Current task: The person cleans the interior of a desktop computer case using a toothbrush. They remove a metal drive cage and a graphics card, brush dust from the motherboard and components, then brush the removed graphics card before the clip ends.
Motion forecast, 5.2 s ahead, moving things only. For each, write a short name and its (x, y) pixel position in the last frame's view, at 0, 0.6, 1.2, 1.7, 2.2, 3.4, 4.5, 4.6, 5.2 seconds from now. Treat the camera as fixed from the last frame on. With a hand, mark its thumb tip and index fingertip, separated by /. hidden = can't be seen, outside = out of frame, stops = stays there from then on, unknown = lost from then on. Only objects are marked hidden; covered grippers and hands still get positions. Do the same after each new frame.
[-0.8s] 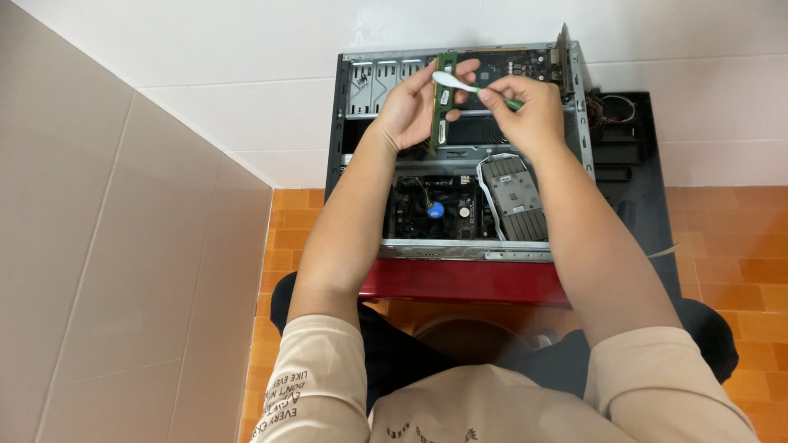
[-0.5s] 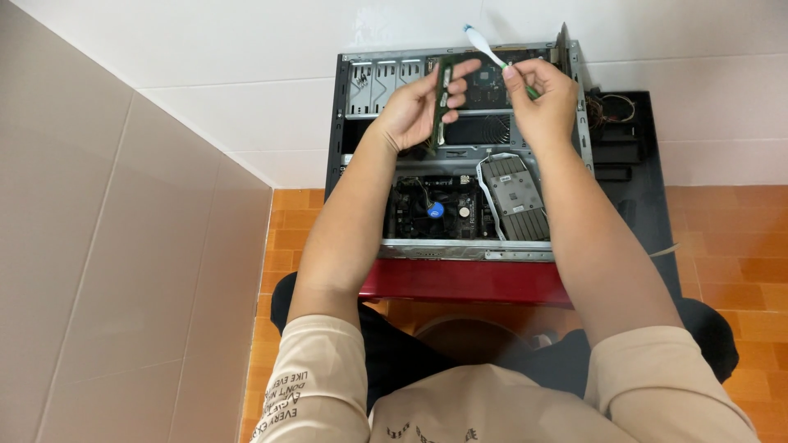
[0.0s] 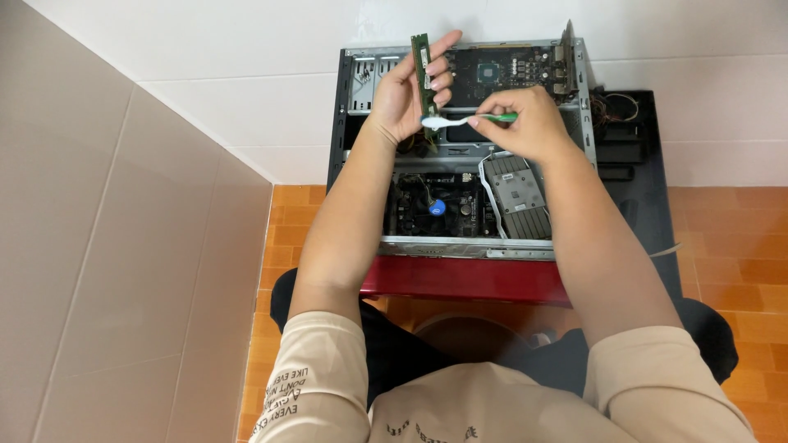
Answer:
green RAM stick: (426, 84) (438, 95) (439, 98) (433, 87) (421, 68) (436, 61) (419, 47) stops
white and green toothbrush: (469, 119) (469, 116) (479, 92) (498, 73) (465, 123) (486, 84) (477, 101) (482, 89) (482, 89)
left hand: (420, 47)/(460, 35) (441, 64)/(458, 62) (440, 67)/(459, 62) (429, 52)/(441, 52) (411, 37)/(420, 30) (432, 48)/(427, 34) (405, 40)/(401, 34) (401, 39)/(398, 35) (404, 42)/(394, 26)
right hand: (470, 122)/(474, 123) (471, 118)/(476, 119) (484, 94)/(485, 95) (501, 77)/(500, 82) (468, 123)/(472, 127) (490, 85)/(496, 93) (478, 100)/(488, 107) (485, 91)/(491, 100) (486, 92)/(491, 98)

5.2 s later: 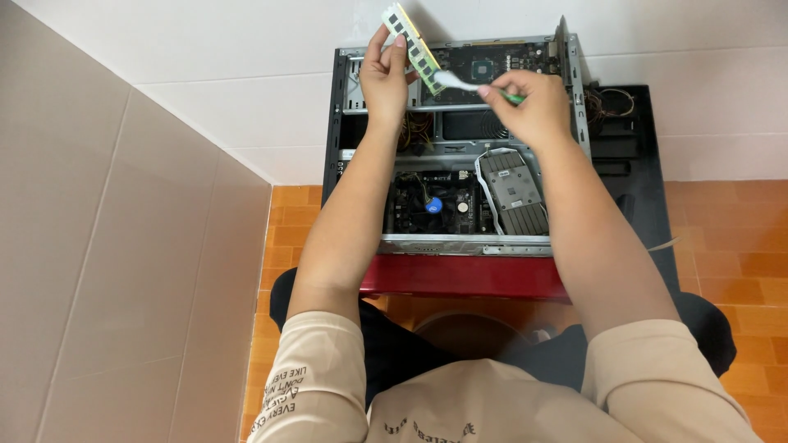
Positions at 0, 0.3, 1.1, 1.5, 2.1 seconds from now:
green RAM stick: (415, 49) (423, 50) (433, 59) (445, 68) (451, 59)
left hand: (400, 41)/(390, 25) (409, 44)/(404, 26) (423, 49)/(416, 30) (446, 66)/(443, 38) (452, 78)/(452, 43)

